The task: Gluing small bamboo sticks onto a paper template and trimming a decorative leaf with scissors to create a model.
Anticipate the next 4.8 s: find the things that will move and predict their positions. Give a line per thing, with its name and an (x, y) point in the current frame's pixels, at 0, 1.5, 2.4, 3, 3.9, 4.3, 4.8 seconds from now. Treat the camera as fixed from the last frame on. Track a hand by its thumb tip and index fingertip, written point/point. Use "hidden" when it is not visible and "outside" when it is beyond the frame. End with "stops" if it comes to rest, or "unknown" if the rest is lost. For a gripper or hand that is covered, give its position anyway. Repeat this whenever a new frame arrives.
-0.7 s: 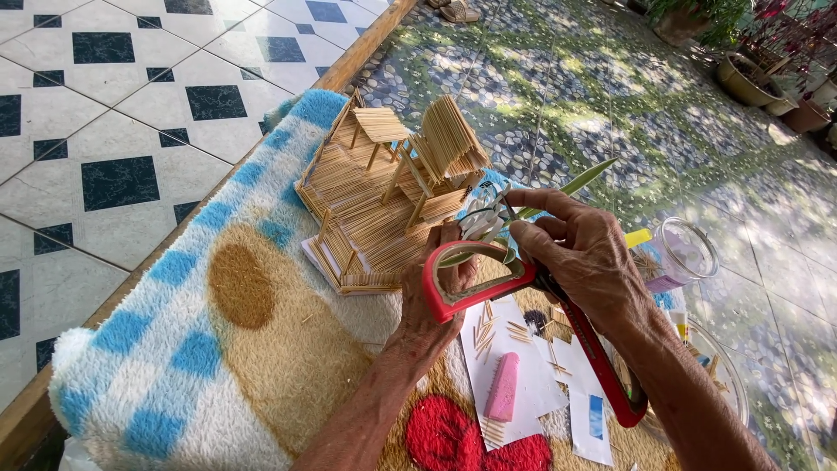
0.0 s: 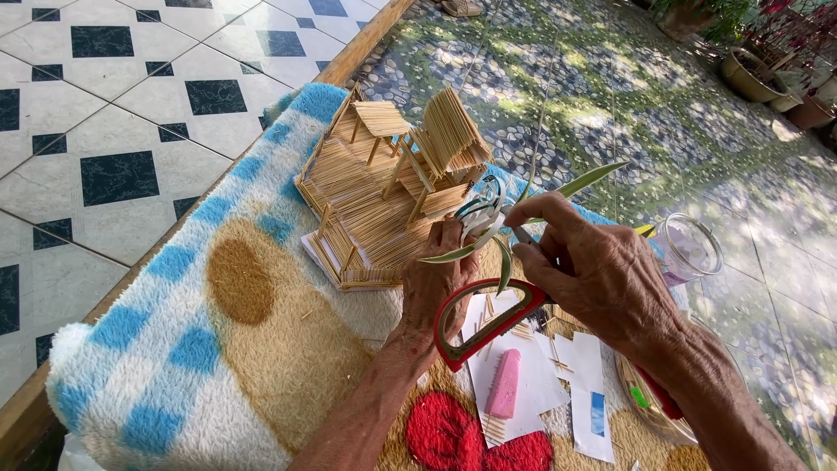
red-handled scissors: (544, 296) (540, 264) (572, 248) (568, 253) (575, 355) (547, 306) (524, 280)
plant sprig with striped and curled leaves: (494, 222) (493, 219) (499, 210) (485, 223) (496, 220) (487, 224) (477, 225)
right hand: (523, 255)/(512, 225) (534, 221)/(517, 180) (551, 192)/(538, 167) (541, 205)/(522, 193) (564, 299)/(551, 259) (521, 254)/(512, 217) (495, 230)/(479, 191)

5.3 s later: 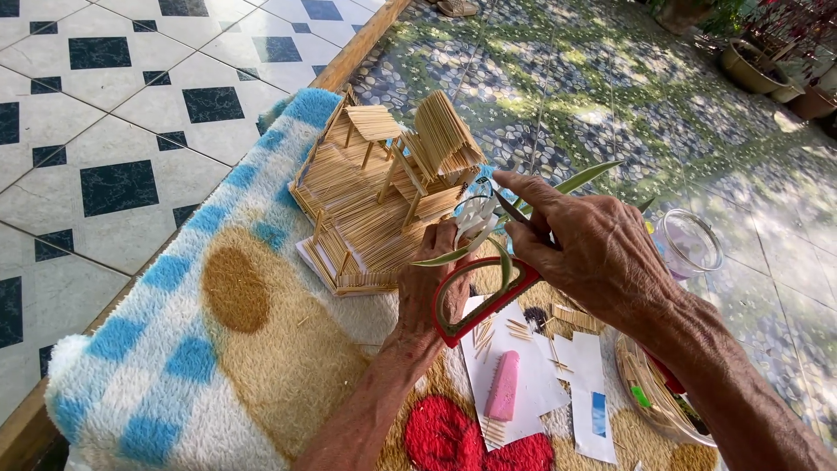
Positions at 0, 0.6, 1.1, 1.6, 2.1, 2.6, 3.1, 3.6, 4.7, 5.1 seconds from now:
red-handled scissors: (536, 272) (540, 275) (536, 271) (541, 273) (531, 272) (523, 267) (522, 274) (526, 273) (543, 261) (553, 258)
right hand: (518, 229)/(495, 175) (534, 232)/(491, 177) (519, 226)/(493, 182) (540, 229)/(497, 179) (516, 228)/(491, 186) (511, 225)/(501, 182) (514, 235)/(499, 188) (516, 231)/(501, 190) (528, 214)/(518, 183) (533, 211)/(523, 184)

